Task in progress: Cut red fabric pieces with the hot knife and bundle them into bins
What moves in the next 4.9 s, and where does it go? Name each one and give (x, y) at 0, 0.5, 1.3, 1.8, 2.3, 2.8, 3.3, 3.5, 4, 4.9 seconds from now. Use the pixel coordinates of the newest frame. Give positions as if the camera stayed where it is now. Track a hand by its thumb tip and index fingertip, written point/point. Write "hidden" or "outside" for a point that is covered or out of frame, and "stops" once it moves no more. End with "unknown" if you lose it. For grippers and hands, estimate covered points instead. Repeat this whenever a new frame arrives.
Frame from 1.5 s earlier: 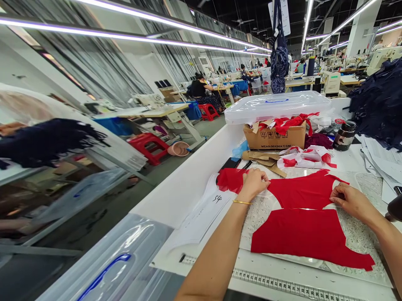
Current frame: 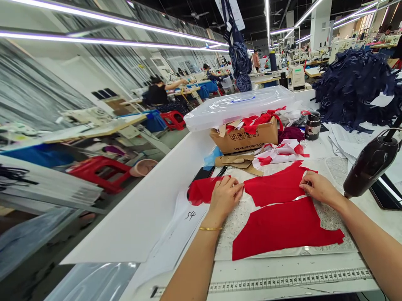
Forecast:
single red fabric piece: (276, 186) (277, 186) (275, 185) (277, 185) (276, 185) (274, 185) (273, 185) (274, 186) (275, 186) (268, 181)
left hand: (241, 186)/(244, 187) (243, 188)/(248, 186) (242, 185)/(242, 188) (251, 190)/(251, 188) (243, 189)/(245, 191) (239, 197)/(238, 199) (246, 192)/(244, 195) (244, 190)/(243, 191) (241, 188)/(240, 192) (227, 177)/(225, 182)
right hand: (302, 185)/(302, 189) (302, 188)/(301, 186) (306, 169)/(300, 162) (304, 167)/(297, 161) (304, 168)/(299, 163) (303, 169)/(298, 168) (307, 170)/(303, 170) (304, 170)/(298, 163) (303, 170)/(298, 161) (306, 163)/(303, 155)

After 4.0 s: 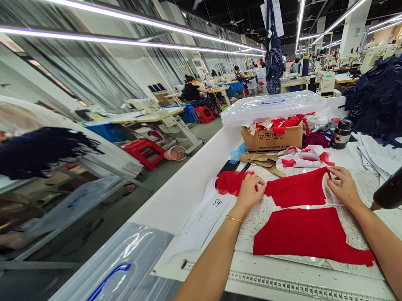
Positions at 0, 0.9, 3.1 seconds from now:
left hand: (264, 186)/(263, 189) (257, 173)/(254, 178) unknown
right hand: (328, 179)/(323, 168) (337, 171)/(333, 163) (307, 298)/(303, 283)

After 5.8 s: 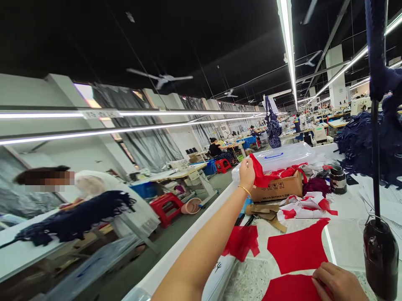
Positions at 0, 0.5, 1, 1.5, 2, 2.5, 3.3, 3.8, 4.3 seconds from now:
single red fabric piece: (259, 173) (248, 221) (244, 253) (236, 269) (234, 267) (254, 276) (268, 297) outside (279, 276)
left hand: (251, 157)/(253, 164) (254, 170)/(252, 178) (259, 201)/(253, 211) (239, 205)/(234, 217) (218, 217)/(213, 228) (220, 243)/(218, 252) (234, 255)/(238, 271) (254, 284)/(248, 281) (232, 269)/(231, 272)
right hand: (317, 275)/(317, 286) (318, 274)/(315, 283) (288, 266)/(280, 249) outside outside (294, 282)/(308, 298) (300, 272)/(316, 285) (299, 272)/(314, 282) (303, 260)/(316, 268)

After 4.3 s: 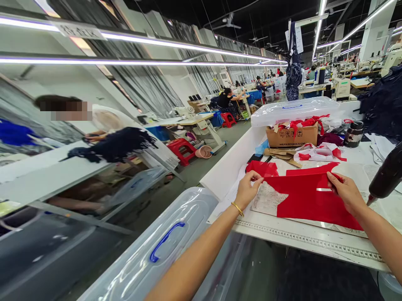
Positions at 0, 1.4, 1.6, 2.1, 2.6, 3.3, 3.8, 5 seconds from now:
single red fabric piece: (300, 184) (313, 180) (312, 180) (311, 177) (310, 173) (316, 206) (314, 206) (318, 206)
left hand: (262, 180)/(261, 181) (288, 173)/(288, 175) (287, 172)/(285, 174) (285, 168)/(285, 170) (281, 165)/(283, 168) (277, 208)/(282, 209) (276, 211)/(280, 211) (280, 212)/(286, 208)
right hand: (325, 172)/(328, 182) (334, 162)/(335, 166) (332, 163)/(334, 166) (331, 158)/(332, 162) (337, 155)/(337, 156) (376, 227)/(350, 213) (377, 235)/(350, 220) (373, 220)/(363, 215)

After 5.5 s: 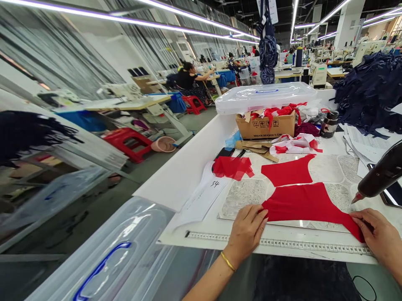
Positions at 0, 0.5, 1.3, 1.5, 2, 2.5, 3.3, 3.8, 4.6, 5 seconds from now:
single red fabric piece: (301, 204) (301, 204) (311, 194) (311, 194) (311, 194) (311, 194) hidden hidden hidden hidden
stack of red fabric pieces: (301, 202) (301, 202) (301, 202) (301, 202) (301, 202) (301, 202) (331, 198) (303, 196) (286, 195) (282, 207)
left hand: (264, 217)/(269, 212) (264, 218)/(270, 213) (263, 150)/(268, 147) (269, 124)/(273, 122) (288, 110)/(284, 109) unknown
right hand: (354, 215)/(349, 216) (337, 215)/(331, 209) (283, 189)/(277, 195) (281, 193)/(275, 201) unknown

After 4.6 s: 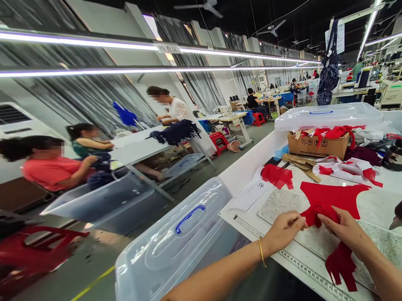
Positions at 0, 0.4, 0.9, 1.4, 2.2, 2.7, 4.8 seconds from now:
stack of red fabric pieces: (323, 217) (316, 229) (296, 217) (306, 225) (309, 222) (309, 227) hidden
left hand: (307, 218)/(306, 227) (323, 219)/(324, 223) (303, 212)/(301, 218) (312, 229)/(316, 242) (313, 210)/(306, 225) (315, 244)/(311, 239) unknown
right hand: (315, 213)/(322, 223) (317, 239)/(304, 212) (316, 225)/(308, 200) (322, 229)/(308, 219) (307, 224)/(310, 227) (307, 220)/(313, 227) (350, 173)/(349, 176)

